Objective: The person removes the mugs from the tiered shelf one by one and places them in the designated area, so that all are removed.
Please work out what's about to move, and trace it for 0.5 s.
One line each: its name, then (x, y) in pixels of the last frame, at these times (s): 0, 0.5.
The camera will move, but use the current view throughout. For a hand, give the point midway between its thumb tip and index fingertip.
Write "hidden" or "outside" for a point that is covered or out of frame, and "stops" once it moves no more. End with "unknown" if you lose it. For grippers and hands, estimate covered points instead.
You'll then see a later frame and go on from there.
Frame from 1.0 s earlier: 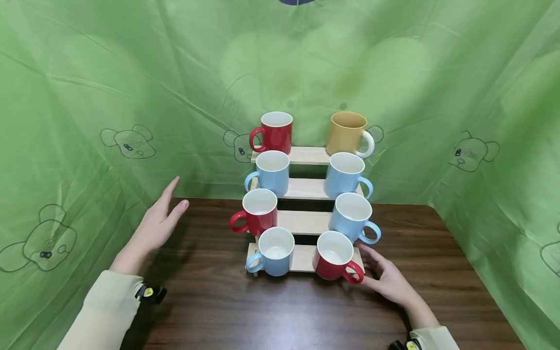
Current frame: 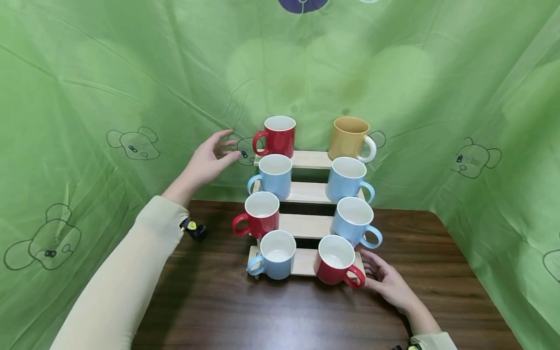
left hand: (234, 140) (252, 134)

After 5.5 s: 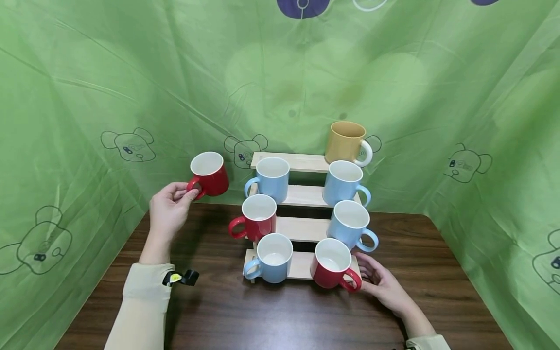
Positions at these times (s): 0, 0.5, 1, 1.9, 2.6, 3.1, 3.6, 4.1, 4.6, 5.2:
red mug: (209, 174) (217, 190) (222, 198) (225, 208) stops
left hand: (192, 189) (203, 204) (209, 214) (212, 225) (213, 227) (214, 228) (215, 226) (215, 227) (208, 233) (236, 247)

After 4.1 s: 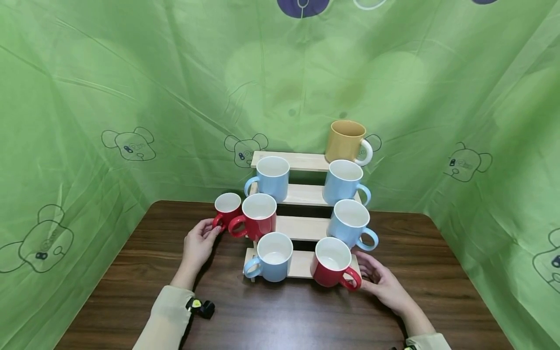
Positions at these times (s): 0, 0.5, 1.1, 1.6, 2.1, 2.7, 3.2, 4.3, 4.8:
left hand: (216, 226) (208, 232) (236, 246) (244, 254) (246, 258) (249, 263) stops
right hand: (355, 268) (355, 269) (355, 269) (354, 269) (355, 268) (355, 269) (355, 269) (386, 192) (378, 160)

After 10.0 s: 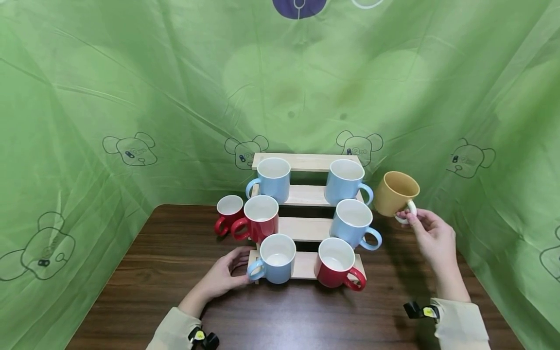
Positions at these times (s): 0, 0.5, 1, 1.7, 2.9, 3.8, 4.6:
yellow mug with white handle: (396, 193) (390, 202) (385, 206) (379, 213) stops
right hand: (409, 214) (400, 221) (395, 225) (388, 231) (387, 233) (387, 233) (397, 216)

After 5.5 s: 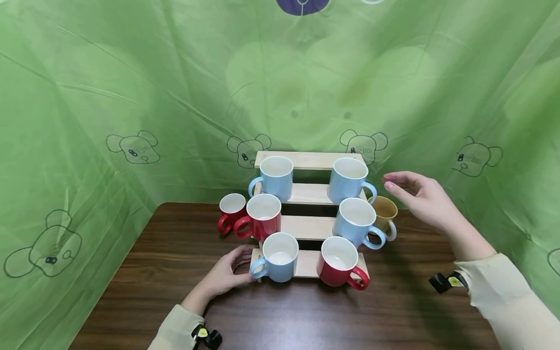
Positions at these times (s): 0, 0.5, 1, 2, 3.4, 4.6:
right hand: (387, 182) (377, 185) (368, 188) stops

